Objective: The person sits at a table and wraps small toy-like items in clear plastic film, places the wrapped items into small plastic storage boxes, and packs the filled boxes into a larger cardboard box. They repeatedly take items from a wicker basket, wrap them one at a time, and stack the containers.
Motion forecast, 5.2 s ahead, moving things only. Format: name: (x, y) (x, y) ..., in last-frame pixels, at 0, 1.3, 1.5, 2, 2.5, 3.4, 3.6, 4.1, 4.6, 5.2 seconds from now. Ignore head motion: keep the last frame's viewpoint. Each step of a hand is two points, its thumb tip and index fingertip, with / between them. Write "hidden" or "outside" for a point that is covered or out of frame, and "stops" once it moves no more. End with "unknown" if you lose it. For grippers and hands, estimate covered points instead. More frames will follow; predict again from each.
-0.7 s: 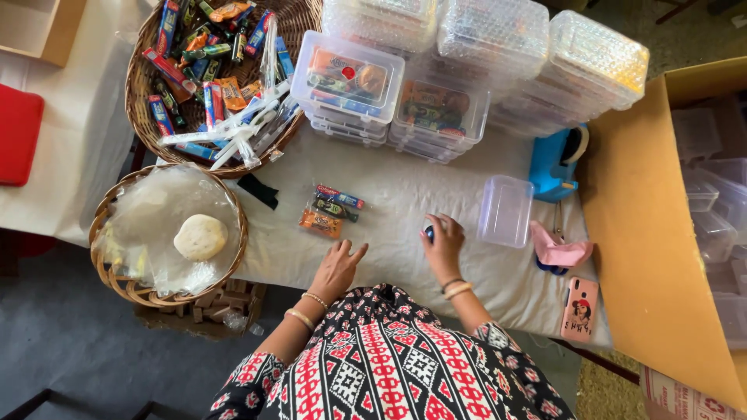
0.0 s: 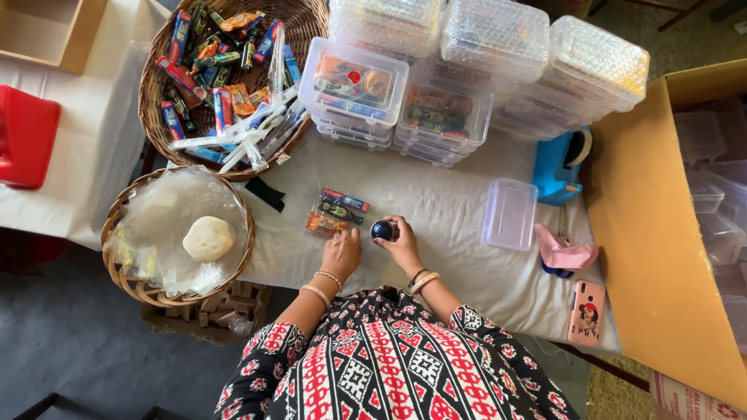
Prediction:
dark blue ball: (382, 231) (347, 233) (348, 232) (346, 232) (364, 224) stops
clear-wrapped packet of colorful toy items: (337, 213) (338, 218) (339, 216) (340, 216) (342, 219) (357, 215) stops
small clear plastic box with hinged lid: (510, 215) (510, 215) (510, 215) (510, 215) (510, 215) (510, 215) (514, 218) (447, 241) (440, 260) (446, 245)
pink cloth: (564, 252) (564, 252) (564, 252) (564, 252) (564, 252) (564, 252) (564, 252) (564, 252) (564, 252) (472, 227)
left hand: (361, 243)/(354, 238) (364, 251)/(362, 245) (349, 246)/(344, 241) (329, 236)/(314, 212) (338, 244)/(324, 219) (341, 265)/(330, 240) (346, 282)/(341, 264) (398, 257)/(390, 240) (437, 257)/(428, 229) (453, 233)/(450, 215)
right hand: (374, 240)/(385, 220) (359, 234)/(359, 227) (361, 237)/(361, 231) (366, 237)/(366, 221) (400, 237)/(401, 229) (491, 265)/(514, 256) (498, 244)/(533, 233) (472, 285)/(477, 240) (524, 238)/(543, 219) (475, 233)/(474, 216)

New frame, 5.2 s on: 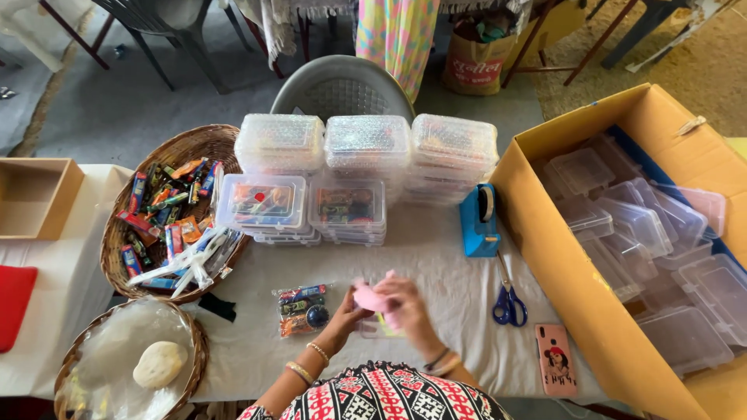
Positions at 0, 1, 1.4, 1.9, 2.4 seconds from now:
small clear plastic box with hinged lid: (379, 320) (376, 291) (375, 299) (375, 313) (381, 282)
pink cloth: (373, 297) (420, 283) (401, 279) stops
left hand: (371, 307)/(372, 289) (352, 296)/(346, 269) (352, 302)/(344, 271) (357, 341)/(345, 285) (339, 324)/(341, 296)
right hand: (381, 303)/(374, 287) (432, 298)/(432, 278) (390, 323)/(395, 288) (405, 305)/(406, 292) (403, 251)/(410, 245)

